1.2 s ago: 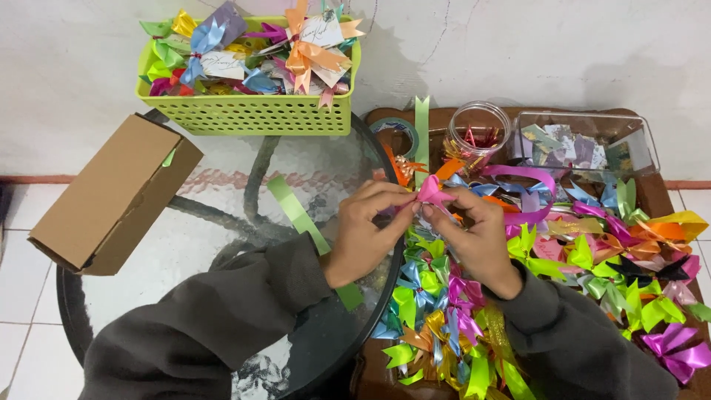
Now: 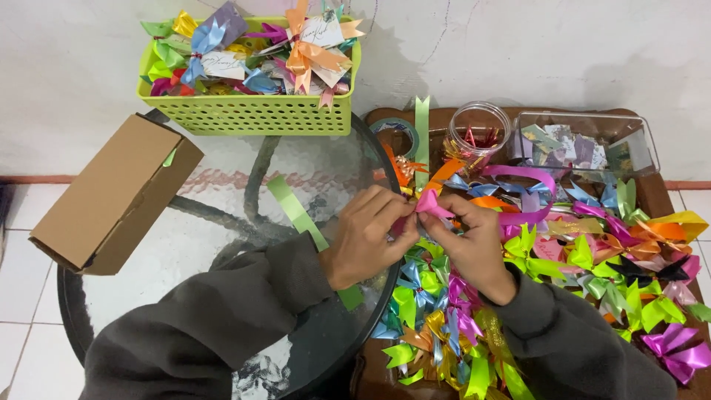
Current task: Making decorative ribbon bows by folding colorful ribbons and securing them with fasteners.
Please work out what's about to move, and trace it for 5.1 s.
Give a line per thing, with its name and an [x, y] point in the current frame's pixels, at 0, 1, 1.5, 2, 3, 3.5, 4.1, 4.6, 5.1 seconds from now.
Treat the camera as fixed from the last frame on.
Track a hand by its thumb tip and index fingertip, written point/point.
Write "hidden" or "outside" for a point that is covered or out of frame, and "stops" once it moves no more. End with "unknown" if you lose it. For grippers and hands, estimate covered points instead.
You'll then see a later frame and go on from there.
left hand: [416, 215]/[413, 215] [418, 205]/[424, 197] [424, 205]/[428, 200] [424, 206]/[427, 207] [414, 195]/[421, 200] [406, 190]/[415, 195] [406, 189]/[414, 197] [411, 197]/[417, 202] [403, 192]/[413, 198]
right hand: [419, 215]/[420, 215] [426, 204]/[430, 190] [425, 208]/[432, 195] [434, 204]/[440, 178] [442, 200]/[446, 193] [427, 213]/[434, 207] [428, 218]/[436, 218] [432, 202]/[441, 202] [424, 210]/[435, 220]

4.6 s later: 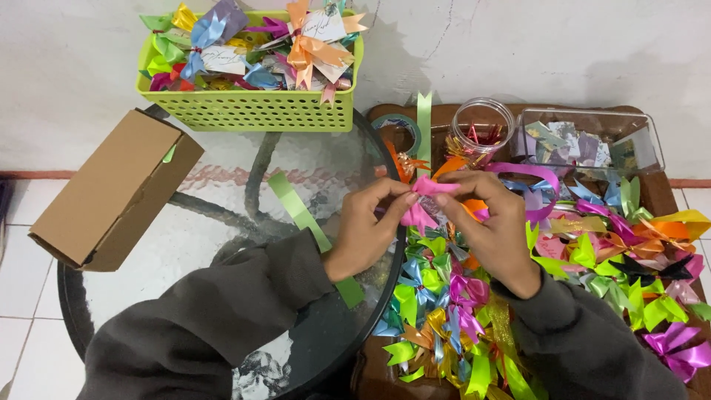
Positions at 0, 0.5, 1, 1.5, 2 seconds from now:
pink ribbon bow with tag: [425, 198] [421, 201] [428, 195] [430, 193] [438, 184]
right hand: [435, 199]/[444, 199] [426, 207]/[437, 218] [438, 205]/[444, 184] [442, 199]/[444, 181] [459, 191]/[460, 166]

